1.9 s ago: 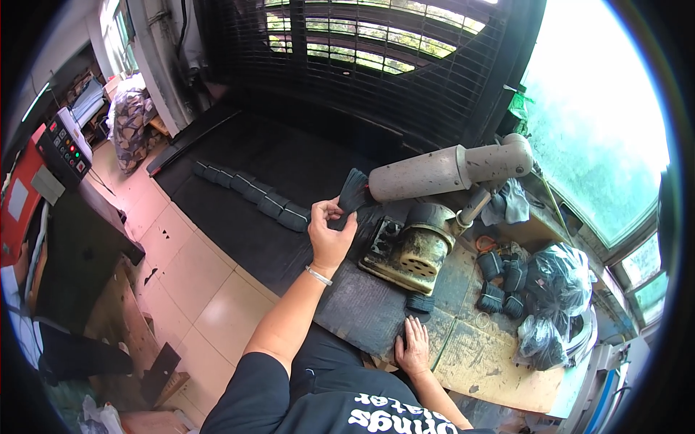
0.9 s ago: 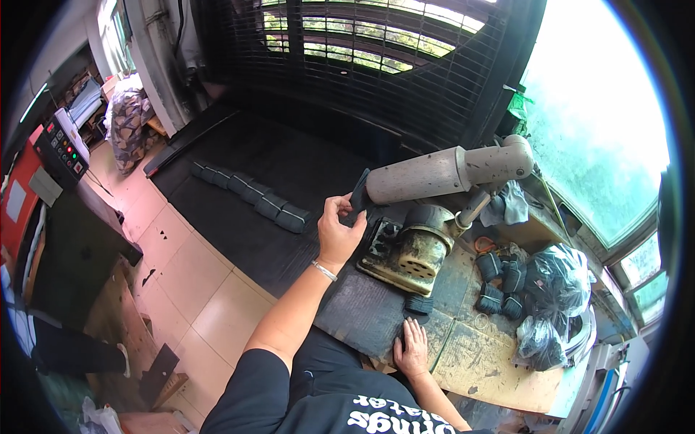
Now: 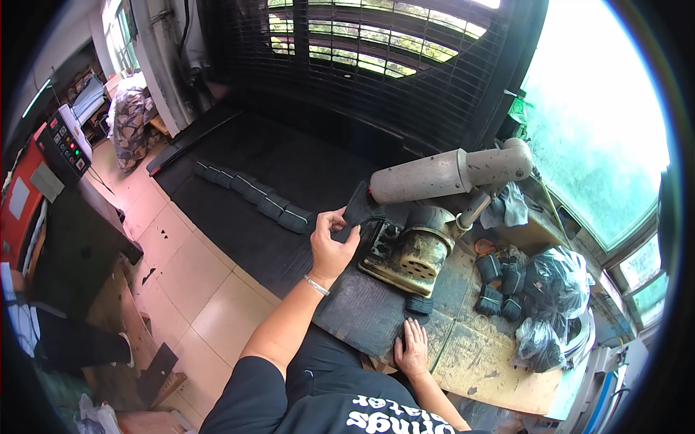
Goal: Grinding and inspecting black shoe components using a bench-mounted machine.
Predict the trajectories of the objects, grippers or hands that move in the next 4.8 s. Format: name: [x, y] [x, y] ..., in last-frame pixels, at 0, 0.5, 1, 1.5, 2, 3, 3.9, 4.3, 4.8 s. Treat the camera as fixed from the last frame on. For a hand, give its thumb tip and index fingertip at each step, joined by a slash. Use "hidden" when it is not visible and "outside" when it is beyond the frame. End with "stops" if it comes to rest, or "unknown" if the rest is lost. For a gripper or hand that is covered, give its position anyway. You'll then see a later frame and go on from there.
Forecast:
stack of black shoe components: [358, 206] [367, 213] [366, 206] [370, 213] [365, 215] [371, 320] [374, 313] [374, 303] [355, 255]
left hand: [356, 228]/[341, 219] [360, 229]/[347, 219] [371, 215]/[358, 205] [363, 227]/[351, 219] [356, 235]/[343, 225] [356, 323]/[369, 302] [369, 326]/[362, 299] [371, 320]/[381, 318] [353, 267]/[362, 260]

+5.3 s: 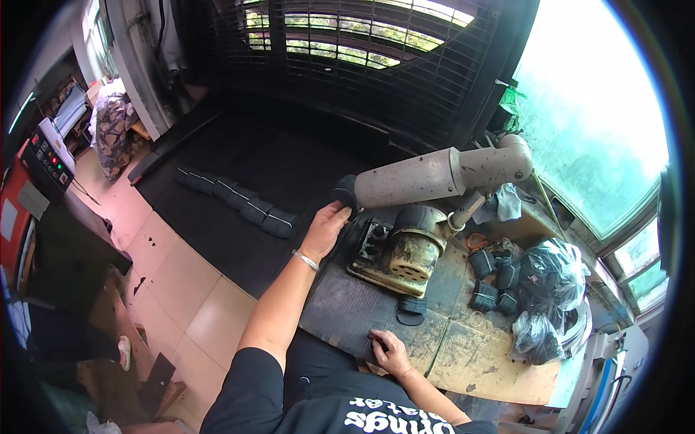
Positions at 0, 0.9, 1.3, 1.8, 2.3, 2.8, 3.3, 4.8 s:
stack of black shoe components: [346, 193] [355, 204] [349, 193] [355, 208] [350, 202] [352, 209] [355, 216] [348, 191]
left hand: [347, 210]/[354, 209] [360, 216]/[367, 205] [353, 212]/[357, 201] [358, 223]/[362, 208] [351, 224]/[352, 206] [351, 227]/[352, 207] [352, 233]/[355, 213] [352, 211]/[345, 197]

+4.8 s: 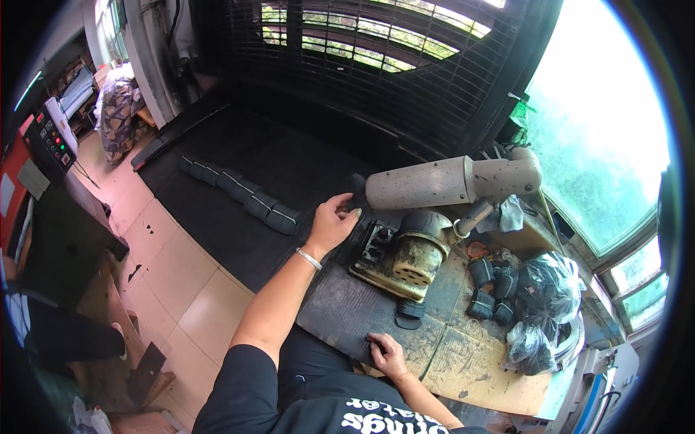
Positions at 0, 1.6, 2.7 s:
stack of black shoe components: [355, 192] [349, 194] [357, 298]
left hand: [357, 212]/[351, 197] [350, 209]/[341, 191] [352, 315]/[358, 303]

